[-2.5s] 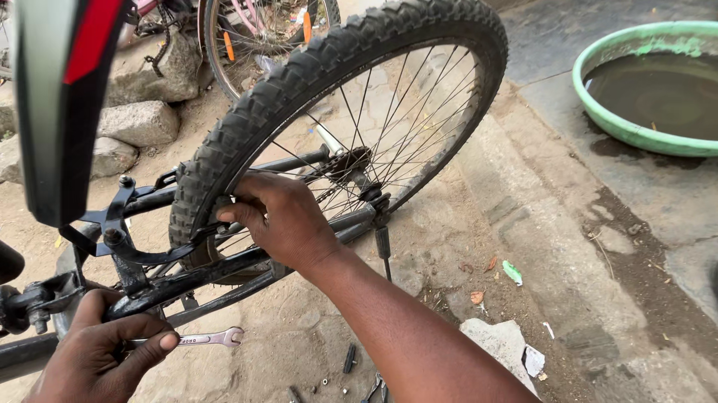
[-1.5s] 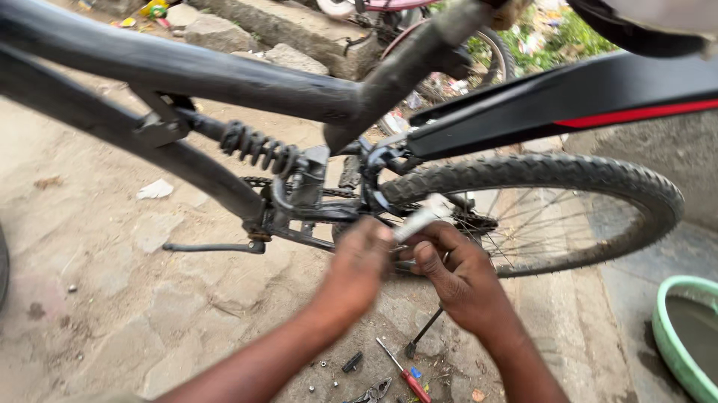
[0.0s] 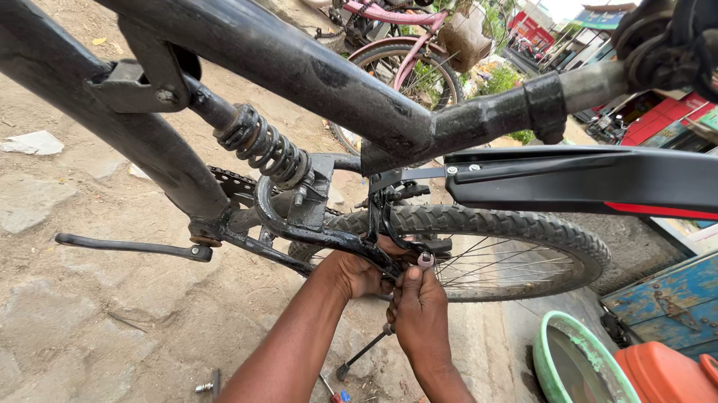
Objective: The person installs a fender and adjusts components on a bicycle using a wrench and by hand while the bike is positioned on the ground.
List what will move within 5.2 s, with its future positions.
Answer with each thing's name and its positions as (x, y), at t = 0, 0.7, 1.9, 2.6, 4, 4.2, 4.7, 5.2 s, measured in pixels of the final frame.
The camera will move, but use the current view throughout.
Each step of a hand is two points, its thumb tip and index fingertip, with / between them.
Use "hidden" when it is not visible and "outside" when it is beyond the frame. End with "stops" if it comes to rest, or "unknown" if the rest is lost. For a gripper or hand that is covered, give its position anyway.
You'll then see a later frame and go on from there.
silver combination wrench: (413, 288) hidden (405, 310) (427, 299) (438, 301) (442, 303) hidden hidden
left hand: (408, 244)/(414, 249) (399, 230)/(403, 245) (406, 239)/(403, 248) (406, 242)/(407, 250) (401, 244)/(400, 258) (403, 239)/(401, 254) (406, 240)/(407, 249) (403, 271)/(411, 251)
right hand: (413, 265)/(398, 287) (428, 294)/(449, 302) (423, 262)/(407, 277) (426, 263)/(413, 270) (424, 261)/(424, 275) (420, 264)/(425, 277) (415, 265)/(430, 245) (412, 252)/(422, 233)

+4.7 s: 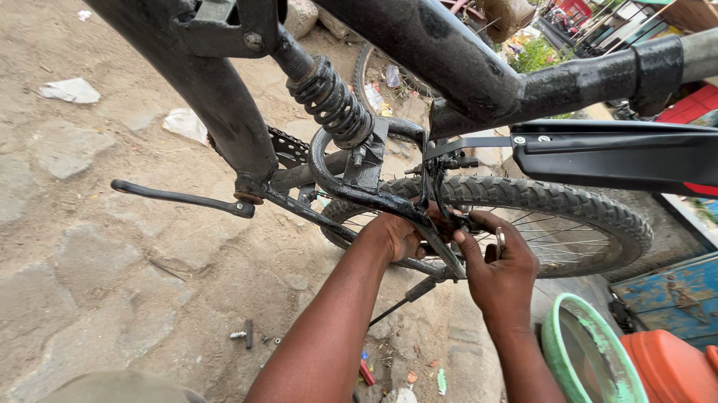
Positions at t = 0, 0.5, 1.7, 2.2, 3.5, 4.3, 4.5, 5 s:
left hand: (446, 208)/(447, 218) (456, 236)/(468, 216) (461, 217)/(479, 173) (458, 222)/(477, 168) (456, 213)/(472, 161) (450, 213)/(470, 155) (448, 212)/(473, 157) (456, 197)/(482, 164)
right hand: (460, 232)/(476, 213) (459, 219)/(472, 200) (441, 214)/(492, 211) (432, 216)/(479, 208) (449, 223)/(490, 213) (459, 216)/(448, 235) (458, 216)/(441, 234) (465, 253)/(451, 247)

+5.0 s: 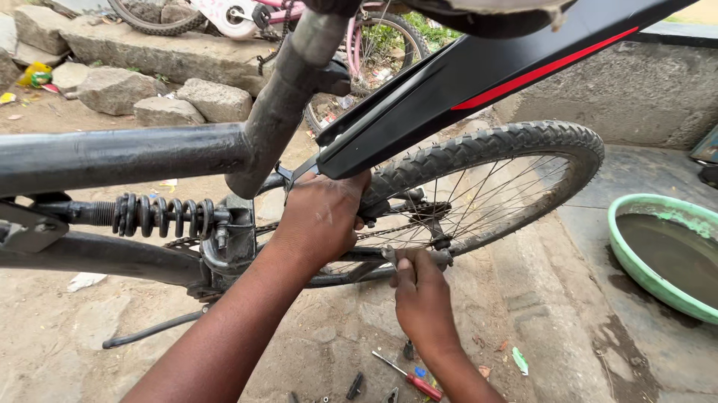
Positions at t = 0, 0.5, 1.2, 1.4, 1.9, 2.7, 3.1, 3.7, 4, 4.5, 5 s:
silver combination wrench: (402, 257) hidden hidden hidden hidden (374, 254) (387, 280) (416, 221) (394, 236) (443, 219) (415, 247)
left hand: (354, 221)/(359, 181) (353, 213)/(366, 203) (353, 229)/(357, 220) (350, 227)/(358, 212) (354, 230)/(360, 214) (356, 214)/(366, 210) (350, 229)/(363, 217) (350, 230)/(348, 231) (350, 231)/(346, 234) stops
right hand: (404, 258)/(396, 256) (393, 230)/(383, 223) (399, 230)/(380, 223) (397, 232)/(383, 226) (389, 239)/(386, 230) (380, 256)/(365, 271) (387, 281)/(374, 290) (425, 249)/(410, 260) (400, 246)/(395, 260) (440, 261)/(426, 275) (422, 265)/(420, 271)

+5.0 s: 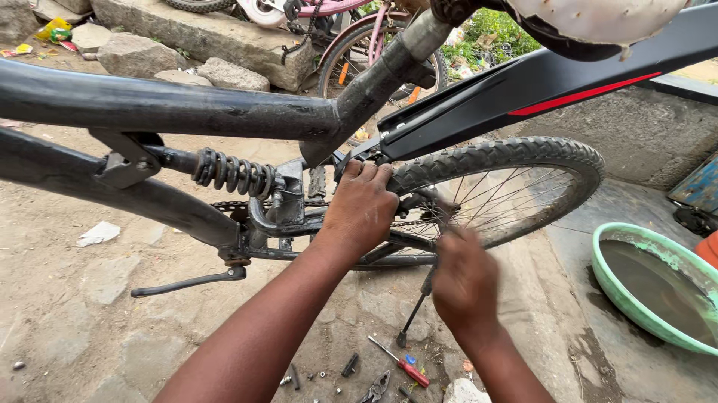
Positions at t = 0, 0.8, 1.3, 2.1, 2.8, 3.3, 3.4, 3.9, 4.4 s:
silver combination wrench: (449, 224) (465, 225) (460, 224) (440, 212) (451, 242) (458, 217) (446, 216) (427, 218) (425, 220)
left hand: (383, 208)/(380, 208) (392, 214)/(401, 160) (390, 208)/(402, 152) (388, 205)/(388, 172) (397, 206)/(395, 200) stops
right hand: (455, 239)/(449, 247) (470, 238)/(447, 254) (461, 237)/(458, 228) (445, 235)/(438, 240) (449, 248)/(445, 233) (454, 232)/(450, 214) (445, 229)/(443, 209) (433, 233)/(429, 220) (431, 236)/(421, 231)

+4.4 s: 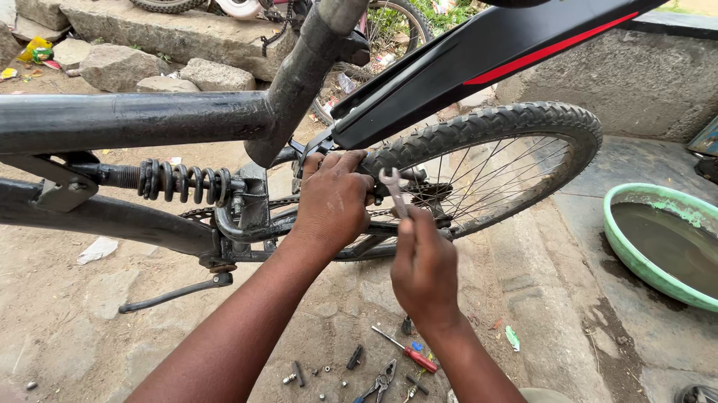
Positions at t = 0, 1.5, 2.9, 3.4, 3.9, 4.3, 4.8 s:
silver combination wrench: (401, 206) (408, 199) (397, 230) (406, 230) (395, 229) hidden hidden
left hand: (364, 194)/(368, 191) (364, 195)/(361, 158) (365, 206)/(361, 155) (362, 206)/(358, 153) (355, 211)/(368, 169) (348, 195)/(374, 172) (357, 199)/(364, 180)
right hand: (407, 222)/(398, 218) (413, 216)/(417, 187) (397, 242)/(394, 231) (406, 238)/(397, 233) (399, 234)/(393, 236) (400, 216)/(395, 201) (394, 212)/(393, 198)

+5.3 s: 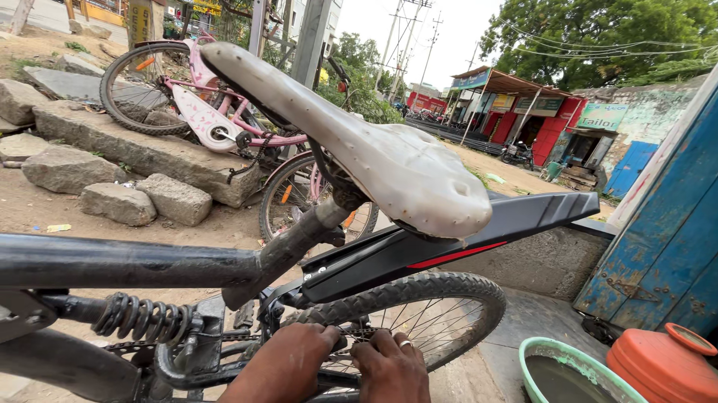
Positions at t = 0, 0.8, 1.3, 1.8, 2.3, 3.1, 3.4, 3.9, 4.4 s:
silver combination wrench: hidden hidden hidden hidden hidden (380, 377) (380, 370) (375, 366) (389, 362)
left hand: (314, 358)/(329, 340) (308, 359)/(321, 347) (315, 360)/(323, 351) (344, 372)/(330, 348) (348, 360)/(331, 350) (319, 354)/(341, 299) (322, 351)/(339, 297) (335, 354)/(339, 299) (333, 349)/(337, 298)
right hand: (360, 360)/(355, 352) (349, 374)/(352, 377) (349, 379)/(350, 387) (345, 375)/(344, 382) (342, 374)/(339, 378) (386, 367)/(368, 392) (387, 367)/(365, 394) (382, 367)/(355, 393) (391, 365)/(368, 391)

